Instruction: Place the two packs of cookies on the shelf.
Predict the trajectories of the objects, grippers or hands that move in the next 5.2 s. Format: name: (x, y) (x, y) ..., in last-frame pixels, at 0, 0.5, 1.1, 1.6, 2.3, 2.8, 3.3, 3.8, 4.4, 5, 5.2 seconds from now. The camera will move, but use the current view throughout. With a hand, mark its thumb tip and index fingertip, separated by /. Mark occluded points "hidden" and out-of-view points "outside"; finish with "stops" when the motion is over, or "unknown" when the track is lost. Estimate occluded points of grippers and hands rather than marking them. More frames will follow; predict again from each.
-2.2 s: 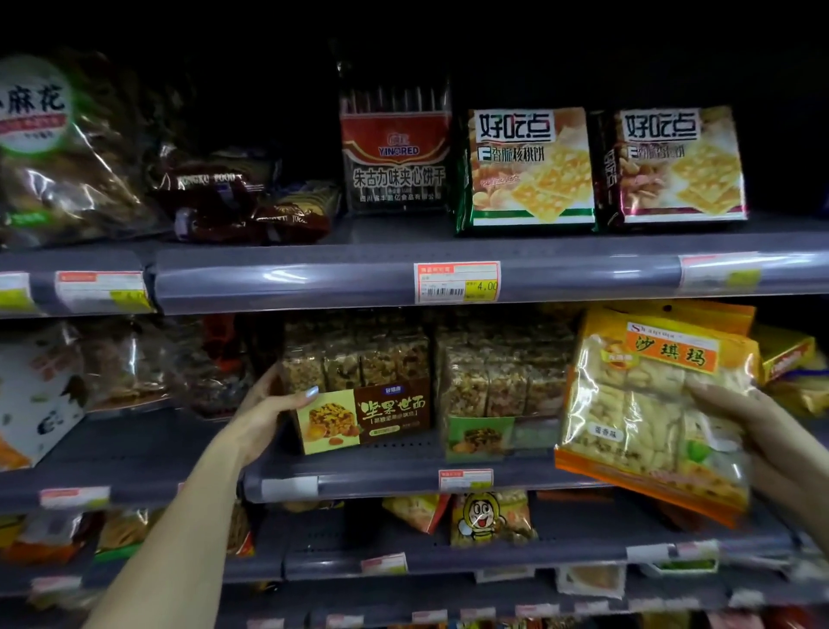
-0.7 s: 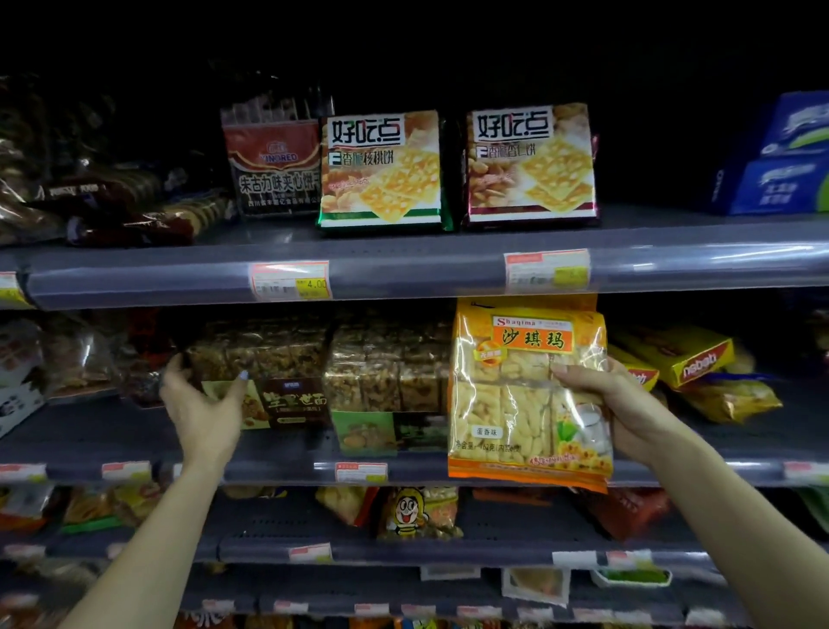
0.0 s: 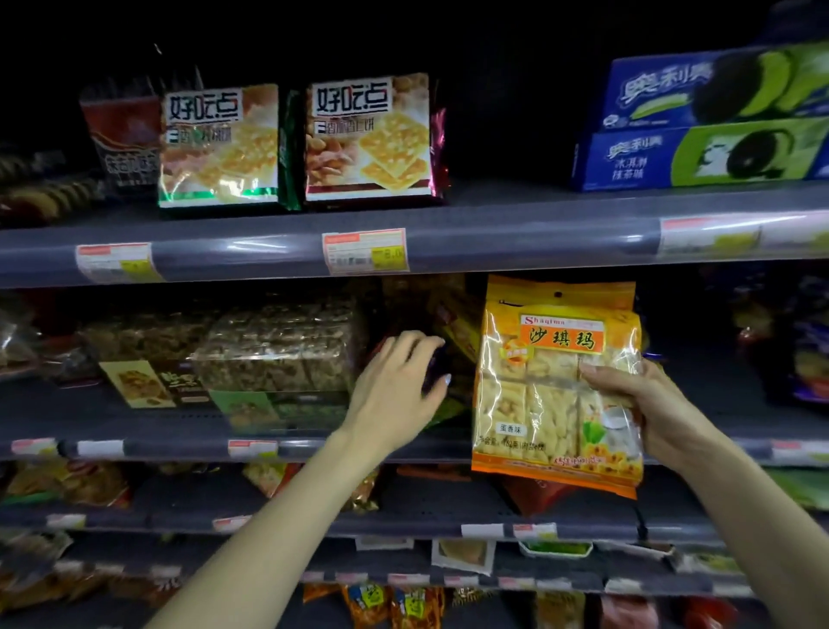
orange and yellow shaqima bag: (558, 385) (567, 378) (589, 378) (658, 380) (738, 383) (750, 381) (712, 374) (705, 371) (574, 357) (465, 337) (447, 336)
yellow Nabati wafer box: (456, 331) (456, 331) (477, 317) (530, 319) (585, 309) (595, 307) (579, 311) stops
yellow Nabati wafer box: hidden hidden hidden hidden (627, 298) (642, 295) hidden hidden (656, 301) stops
blue bag of round biscuits: hidden (429, 353) (460, 359) (513, 369) (576, 365) (591, 363) (564, 349) (569, 348) (576, 351) (585, 354) (585, 354)
left hand: (449, 372)/(440, 335) (465, 371)/(434, 340) (507, 381)/(483, 321) (544, 388)/(520, 321) (607, 382)/(588, 314) (610, 369)/(593, 311) (516, 347)/(493, 327) (543, 340)/(511, 316) (443, 377)/(439, 368) (431, 431)/(426, 425) (430, 432)/(427, 421)
right hand: (580, 384)/(563, 355) (596, 377)/(572, 349) (610, 364)/(597, 349) (680, 364)/(673, 360) (769, 369)/(747, 354) (776, 360)/(778, 366) (742, 360)/(740, 360) (733, 356)/(720, 349) (593, 340)/(585, 320) (476, 315)/(495, 294) (456, 318)/(478, 297)

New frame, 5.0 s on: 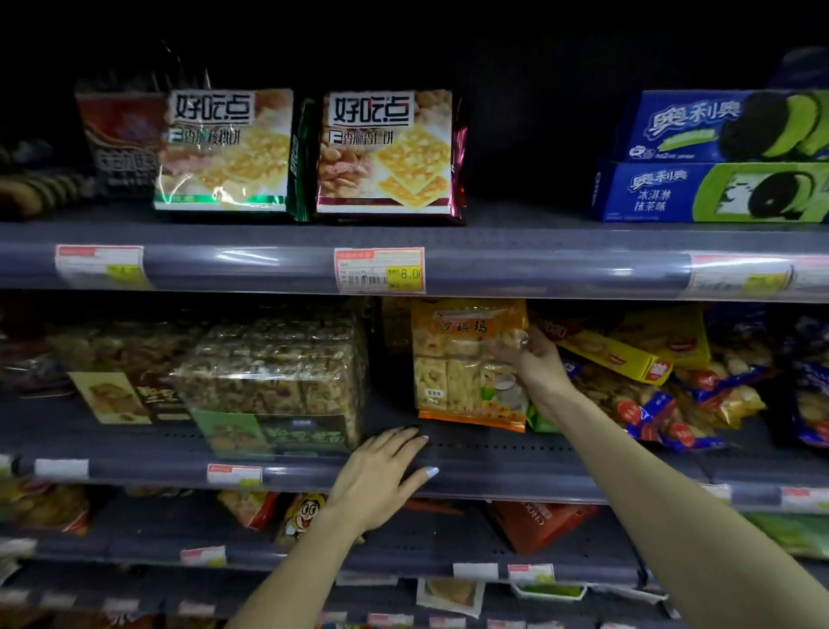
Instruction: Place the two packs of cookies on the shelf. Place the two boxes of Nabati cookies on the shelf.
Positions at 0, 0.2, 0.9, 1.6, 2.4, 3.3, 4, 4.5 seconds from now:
orange and yellow shaqima bag: (470, 363) (450, 361) (427, 352) (421, 334) (422, 333) (423, 344) stops
yellow Nabati wafer box: (609, 353) (609, 353) (609, 353) (609, 353) (609, 353) (616, 338) (648, 346) (700, 356)
yellow Nabati wafer box: (667, 336) (667, 336) (667, 336) (667, 336) (667, 336) (667, 336) (698, 337) (696, 343)
left hand: (430, 462)/(423, 454) (430, 463)/(424, 450) (432, 472)/(427, 445) (438, 484)/(431, 448) (444, 475)/(433, 426) (604, 373)/(585, 343) (664, 355)/(626, 341) (658, 360)/(658, 354)
right hand: (484, 340)/(502, 320) (461, 343)/(482, 321) (439, 355)/(462, 322) (433, 336)/(458, 309) (441, 337)/(469, 304) (637, 387)/(644, 380) (717, 346)/(720, 341) (697, 347)/(704, 344)

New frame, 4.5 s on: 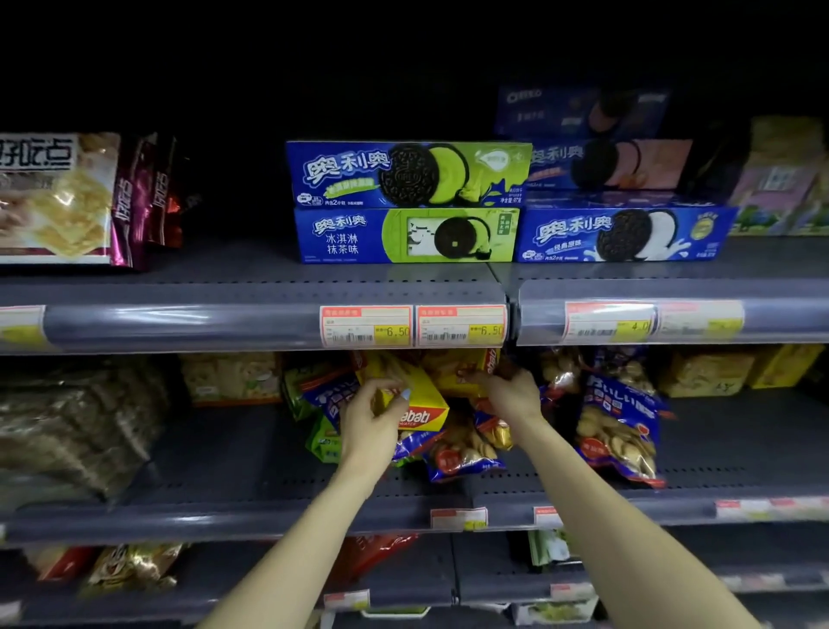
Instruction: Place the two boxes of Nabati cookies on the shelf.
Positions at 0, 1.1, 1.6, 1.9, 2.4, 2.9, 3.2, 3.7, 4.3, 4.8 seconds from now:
yellow Nabati wafer box: (408, 393) (490, 413) (643, 415) (765, 427) outside outside (812, 403) (749, 388) (765, 385) (804, 391)
yellow Nabati wafer box: (461, 370) (613, 417) (793, 454) outside outside outside outside outside (799, 370) (799, 370)
left hand: (407, 391)/(406, 386) (491, 465)/(435, 401) (663, 479)/(606, 410) (822, 510)/(770, 449) outside outside/(791, 385) outside/(776, 393) (795, 428)/(739, 390) (791, 417)/(753, 378) outside/(772, 388)
right hand: (467, 373)/(477, 369) (642, 478)/(641, 465) (785, 534)/(821, 508) outside outside outside outside outside (828, 385)/(824, 362) outside/(818, 367)

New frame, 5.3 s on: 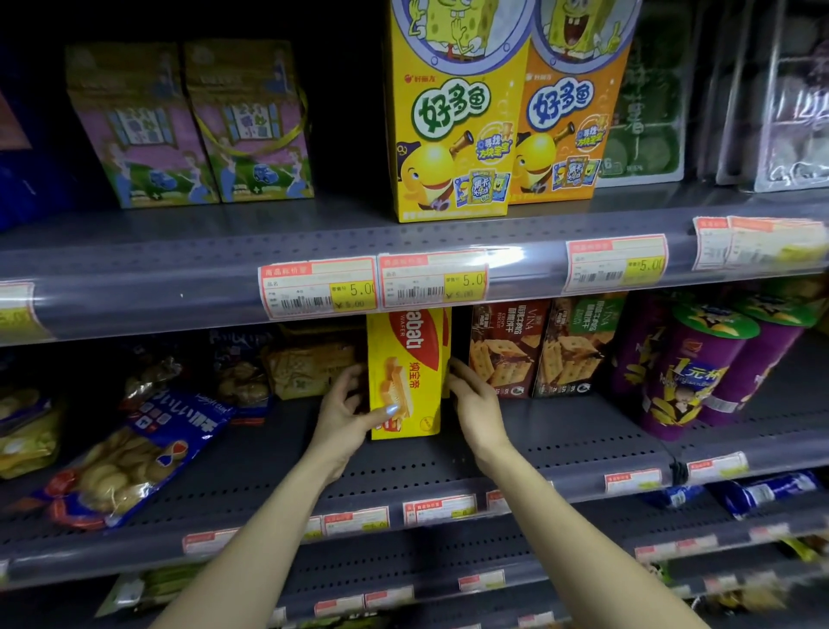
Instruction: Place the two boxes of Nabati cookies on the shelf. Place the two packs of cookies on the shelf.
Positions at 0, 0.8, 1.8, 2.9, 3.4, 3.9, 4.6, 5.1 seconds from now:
yellow Nabati wafer box: (405, 372) (425, 364) (427, 363) (407, 372) stops
blue bag of round biscuits: (136, 460) (136, 460) (136, 460) (170, 444) (180, 452) (184, 451) (206, 427) (208, 404)
blue bag of round biscuits: (21, 407) (21, 407) (21, 407) (21, 407) (11, 405) (53, 410) (98, 419) (150, 401)
left hand: (398, 408)/(373, 366) (420, 390)/(401, 351) (397, 406)/(375, 372) (107, 461)/(121, 440) outside (8, 393)/(4, 407) (55, 434)/(35, 402) (124, 401)/(106, 361)
right hand: (450, 377)/(451, 358) (445, 371)/(445, 349) (426, 406)/(446, 387) (143, 452)/(194, 431) (160, 458)/(198, 432) (152, 459)/(205, 426) (192, 435)/(220, 404) (201, 385)/(225, 362)

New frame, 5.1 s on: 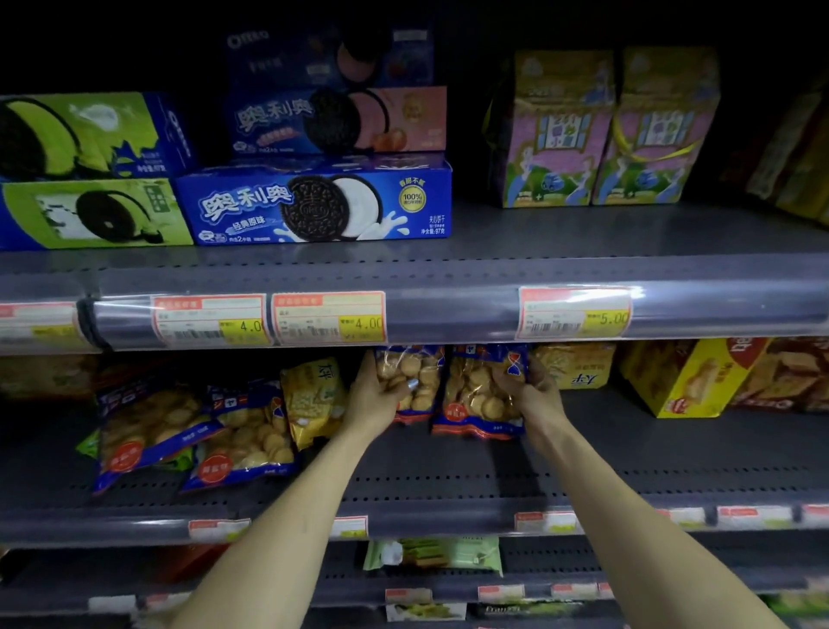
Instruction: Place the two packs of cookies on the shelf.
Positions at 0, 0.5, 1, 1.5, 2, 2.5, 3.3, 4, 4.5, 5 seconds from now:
blue bag of round biscuits: (481, 390) (471, 389) (474, 386) (473, 393) (469, 390) (476, 386) (487, 374) stops
blue bag of round biscuits: (153, 427) (153, 427) (153, 427) (153, 427) (153, 427) (153, 427) (153, 427) (146, 410) (157, 422) (145, 423)
left hand: (417, 382)/(389, 343) (408, 369)/(383, 359) (407, 378)/(376, 356) (412, 393)/(375, 361) (417, 388)/(383, 350) (417, 392)/(370, 350) (369, 395)/(353, 367) (165, 412)/(92, 399) (177, 432)/(130, 427) (155, 441)/(119, 416)
right hand: (490, 373)/(499, 352) (478, 364)/(497, 352) (483, 368)/(505, 352) (458, 394)/(517, 366) (472, 383)/(506, 344) (469, 384)/(508, 353) (438, 394)/(461, 378) (240, 448)/(292, 436) (221, 431)/(288, 417) (238, 441)/(285, 416)

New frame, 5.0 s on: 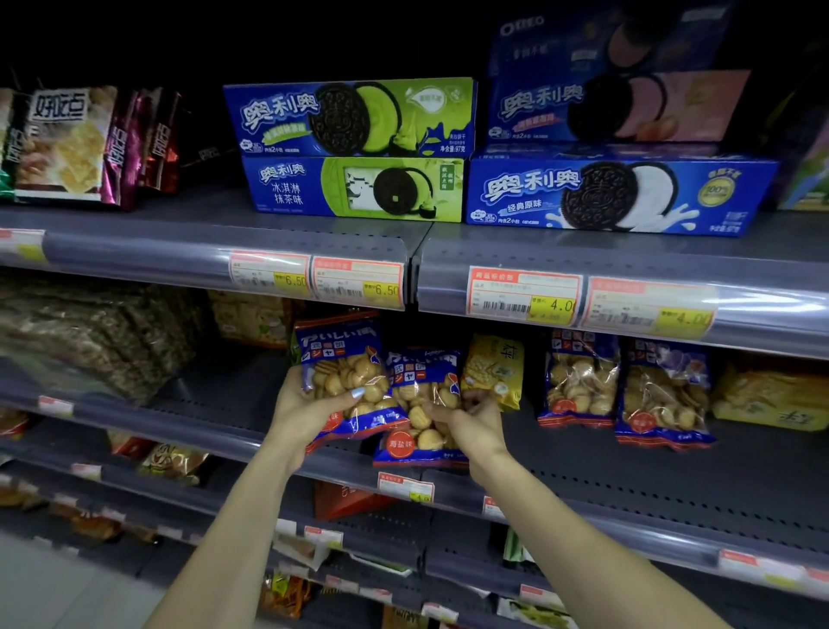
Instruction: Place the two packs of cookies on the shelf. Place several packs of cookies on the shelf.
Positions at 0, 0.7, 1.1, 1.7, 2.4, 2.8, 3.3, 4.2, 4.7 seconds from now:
blue bag of round biscuits: (347, 377) (516, 397) (598, 399) (592, 397) (595, 402) (588, 403) (590, 396) (584, 390) (584, 390)
blue bag of round biscuits: (422, 409) (613, 421) (707, 421) (690, 414) (680, 419) (665, 416) (667, 410) (683, 417) (683, 417)
green cracker pack: (369, 389) (369, 389) (369, 389) (369, 389) (369, 389) (369, 389) (369, 389) (369, 389) (314, 382)
left hand: (363, 394)/(331, 367) (520, 412)/(507, 375) (611, 417)/(579, 372) (606, 403)/(574, 364) (605, 413)/(583, 349) (596, 406)/(572, 349) (596, 411)/(577, 344) (432, 405)/(408, 376) (352, 379)/(286, 365)
right hand: (423, 409)/(457, 394) (622, 430)/(646, 402) (719, 432)/(755, 411) (712, 407)/(745, 387) (655, 422)/(719, 374) (646, 414)/(705, 369) (646, 416)/(707, 379) (532, 402)/(558, 392) (470, 376)/(523, 386)

